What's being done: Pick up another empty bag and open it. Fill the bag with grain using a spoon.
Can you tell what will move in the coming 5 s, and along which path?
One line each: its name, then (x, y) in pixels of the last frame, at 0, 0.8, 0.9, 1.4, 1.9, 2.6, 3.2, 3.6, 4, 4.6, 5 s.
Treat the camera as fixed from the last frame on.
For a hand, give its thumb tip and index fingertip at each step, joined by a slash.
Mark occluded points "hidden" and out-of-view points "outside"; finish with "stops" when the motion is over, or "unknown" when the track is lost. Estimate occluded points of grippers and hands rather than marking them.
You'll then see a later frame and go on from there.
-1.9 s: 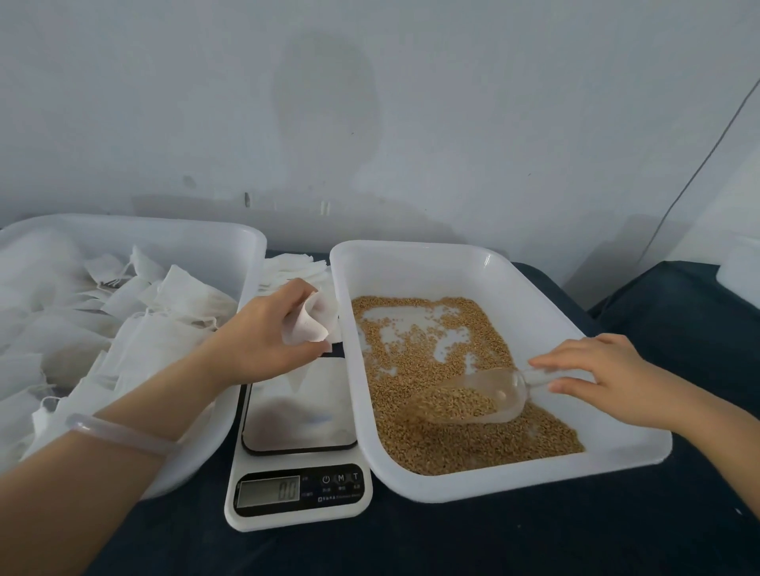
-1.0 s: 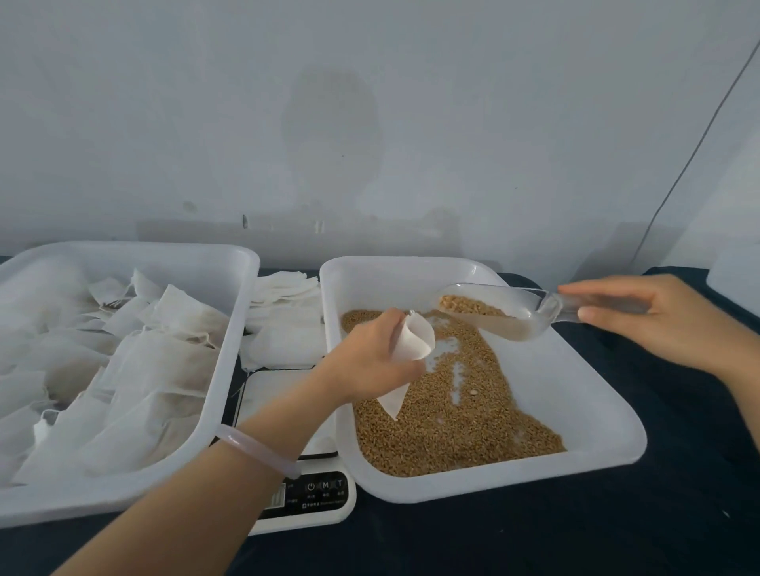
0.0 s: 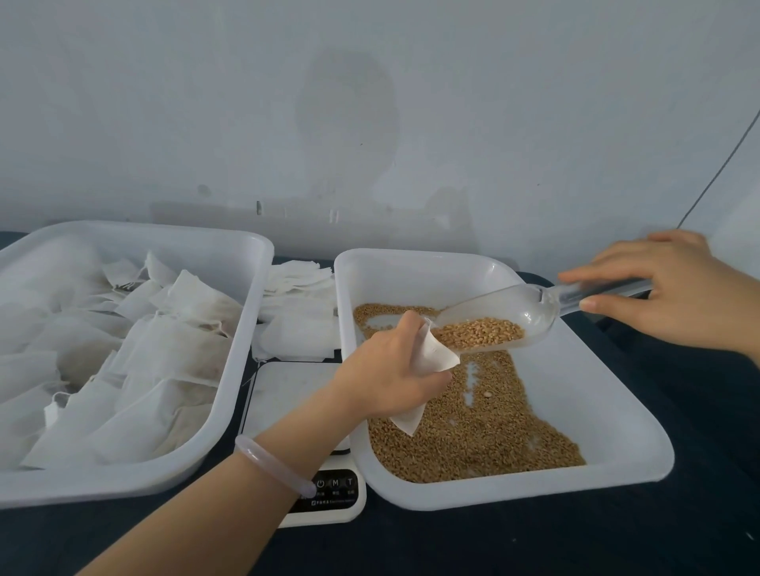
clear plastic scoop: (528, 311) (528, 313) (530, 317) (538, 326) (475, 390) (438, 403) (438, 403) (438, 403) (466, 404) (555, 288) (539, 275)
white drawstring filter bag: (425, 368) (424, 371) (424, 371) (425, 366) (422, 368) (357, 321) (334, 295) (313, 299) (301, 291) (412, 309) (430, 324)
left hand: (450, 369)/(427, 339) (450, 372)/(425, 346) (450, 373)/(425, 347) (449, 367)/(426, 345) (429, 350)/(415, 364) (357, 295)/(370, 267) (340, 352)/(348, 325) (332, 349)/(333, 335) (322, 334)/(334, 314) (415, 332)/(411, 295) (433, 348)/(422, 319)
right hand: (574, 299)/(555, 280) (578, 307)/(557, 284) (580, 311)/(558, 286) (583, 334)/(567, 310) (502, 392)/(492, 369) (375, 314)/(357, 306) (350, 294)/(349, 297) (348, 305)/(351, 292) (496, 438)/(481, 409) (610, 300)/(580, 259) (594, 247)/(556, 225)

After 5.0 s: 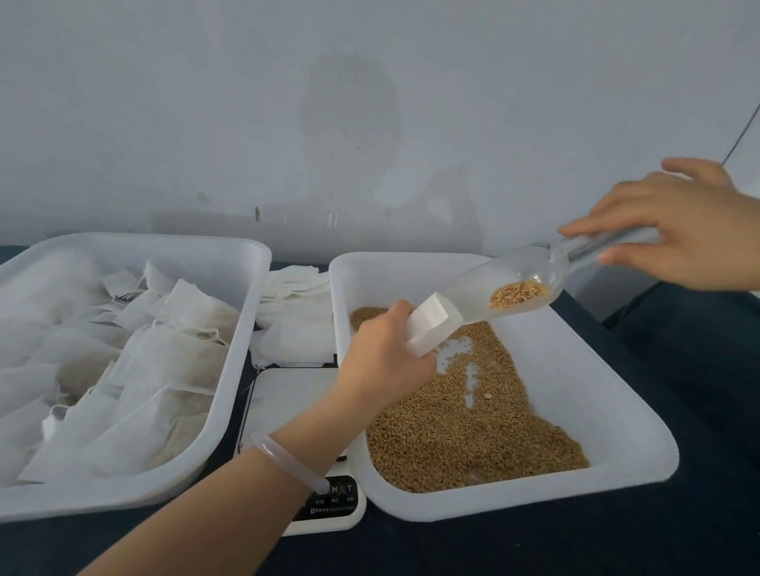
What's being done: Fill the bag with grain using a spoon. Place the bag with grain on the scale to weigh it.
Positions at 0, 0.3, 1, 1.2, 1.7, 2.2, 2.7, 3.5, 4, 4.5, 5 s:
clear plastic scoop: (534, 274) (509, 260) (455, 396) (461, 402) (452, 396) stops
white drawstring filter bag: (427, 327) (423, 327) (384, 300) (337, 291) (312, 324) (302, 369) (299, 395) (302, 402) (301, 400) (298, 393) (300, 394)
left hand: (431, 351)/(419, 321) (430, 351)/(416, 324) (407, 328)/(397, 317) (361, 331)/(354, 314) (323, 373)/(320, 361) (299, 381)/(281, 378) (295, 393)/(283, 382) (300, 404)/(295, 382) (302, 412)/(302, 376) (298, 394)/(314, 359) (299, 388)/(313, 357)
right hand: (590, 244)/(551, 223) (565, 225)/(525, 206) (501, 406)/(482, 384) (474, 399)/(462, 362) (303, 335)/(308, 322) (285, 409)/(305, 366) (307, 397)/(311, 396) (301, 389)/(315, 396) (275, 416)/(308, 394) (282, 404)/(306, 373) (287, 389)/(309, 371)

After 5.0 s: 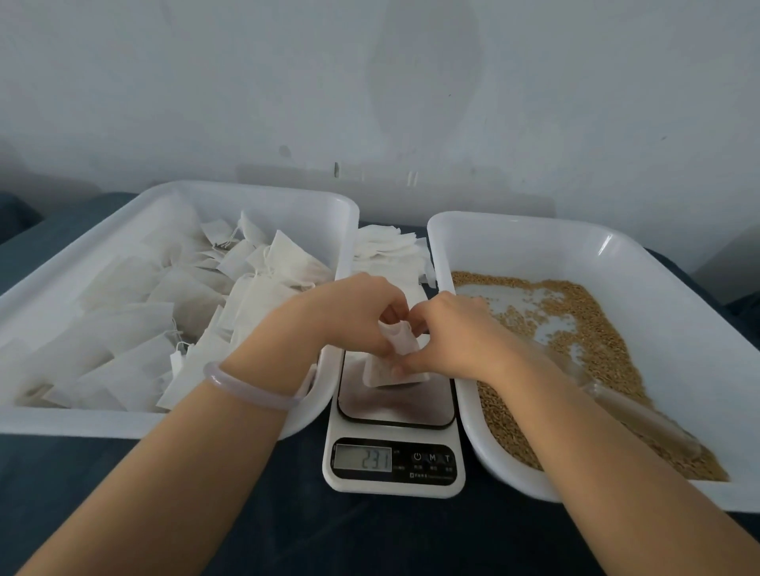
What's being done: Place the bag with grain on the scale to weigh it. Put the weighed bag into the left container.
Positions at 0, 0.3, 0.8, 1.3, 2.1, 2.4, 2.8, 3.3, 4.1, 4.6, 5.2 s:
clear plastic scoop: (576, 380) (576, 380) (576, 380) (576, 380) (576, 380) (576, 380) (576, 380) (570, 377) (690, 367) (754, 296) (700, 284)
white drawstring filter bag: (395, 356) (396, 358) (395, 355) (420, 270) (421, 276) (424, 279) (413, 270) (415, 275) (524, 274) (533, 307) (531, 309)
left hand: (395, 350)/(408, 320) (394, 349)/(408, 320) (384, 331)/(405, 322) (435, 314)/(442, 264) (427, 322)/(430, 304) (422, 327)/(424, 308) (439, 316)/(424, 303) (440, 317)/(429, 304) (521, 317)/(518, 280) (514, 319)/(517, 293) (513, 326)/(516, 298)
right hand: (386, 350)/(404, 334) (384, 354)/(403, 333) (398, 336)/(406, 338) (438, 255)/(425, 255) (419, 279)/(432, 276) (425, 274)/(434, 278) (591, 393)/(585, 358) (617, 395)/(593, 367) (758, 368)/(726, 342) outside outside/(726, 242)

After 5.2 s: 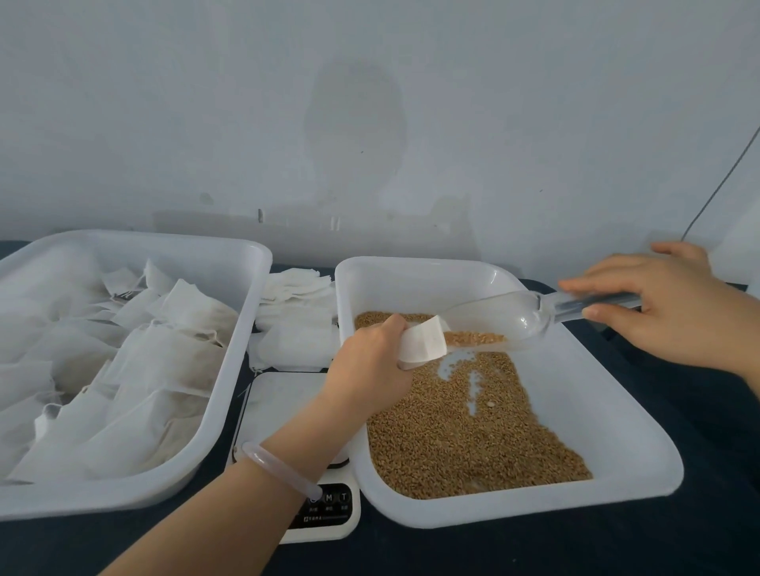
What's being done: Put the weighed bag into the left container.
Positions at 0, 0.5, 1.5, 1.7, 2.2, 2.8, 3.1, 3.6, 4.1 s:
clear plastic scoop: (528, 316) (520, 303) (465, 418) (464, 411) stops
white drawstring filter bag: (419, 343) (418, 339) (358, 320) (341, 321) (294, 375) (287, 390) stops
left hand: (405, 360)/(406, 334) (406, 357)/(405, 333) (377, 353)/(371, 329) (363, 363)/(363, 339) (309, 386)/(291, 383) (292, 373)/(264, 383) (296, 377)/(264, 386) (298, 380)/(279, 387) (303, 386)/(280, 389)
right hand: (581, 300)/(547, 281) (578, 298)/(547, 279) (495, 438)/(476, 399) (408, 366)/(408, 309) (281, 370)/(316, 377) (302, 378)/(320, 394) (311, 380)/(321, 392) (305, 385)/(320, 392) (299, 393)/(314, 395)

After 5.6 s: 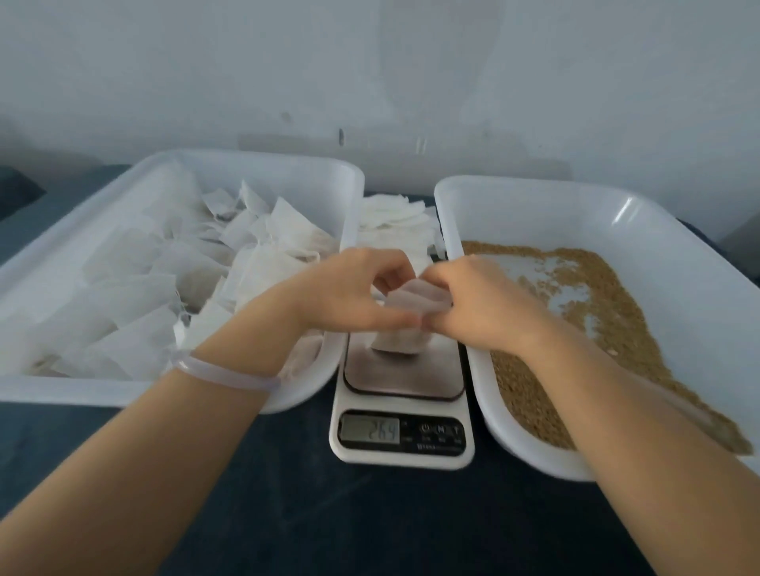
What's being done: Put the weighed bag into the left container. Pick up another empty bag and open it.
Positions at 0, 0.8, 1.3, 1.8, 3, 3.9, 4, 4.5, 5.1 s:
white drawstring filter bag: (408, 316) (308, 221) (208, 249) (153, 284) stops
white drawstring filter bag: hidden hidden hidden hidden (415, 223) (410, 232) (413, 233) (429, 247) (420, 241)
left hand: (417, 325)/(414, 291) (304, 242)/(301, 234) (190, 254)/(198, 237) (251, 199)/(253, 195) (399, 208)/(402, 228) (396, 207)/(399, 222) (398, 211)/(400, 225) (449, 278)/(456, 249) (421, 257)/(385, 247)
right hand: (412, 321)/(410, 295) (436, 249)/(433, 229) (431, 255)/(427, 235) (429, 254)/(425, 232) (419, 247)/(440, 203) (441, 240)/(439, 211) (448, 233)/(444, 217) (450, 228)/(443, 224) (440, 236)/(461, 238)

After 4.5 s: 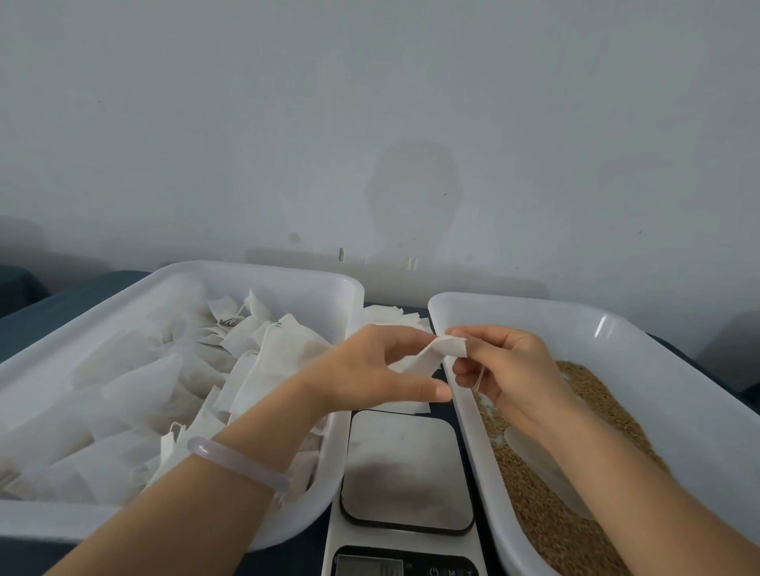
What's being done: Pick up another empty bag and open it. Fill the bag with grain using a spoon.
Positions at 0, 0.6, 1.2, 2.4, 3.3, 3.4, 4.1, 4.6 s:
clear plastic scoop: (552, 475) (552, 475) (552, 475) (552, 475) (552, 475) (552, 475) (650, 413) (608, 367)
white drawstring filter bag: (430, 356) (421, 351) (436, 363) (431, 368) (417, 363) (425, 368) (433, 378) (446, 407)
left hand: (452, 388)/(457, 359) (421, 366)/(388, 356) (435, 389)/(426, 354) (449, 387)/(447, 325) (444, 378)/(428, 358) (451, 384)/(435, 365) (463, 398)/(457, 381) (467, 427)/(474, 417)
right hand: (448, 338)/(442, 335) (440, 346)/(461, 348) (455, 369)/(428, 363) (427, 378)/(432, 394) (549, 338)/(541, 326) (597, 423)/(585, 394) (690, 448)/(700, 423) (647, 382)/(636, 387)

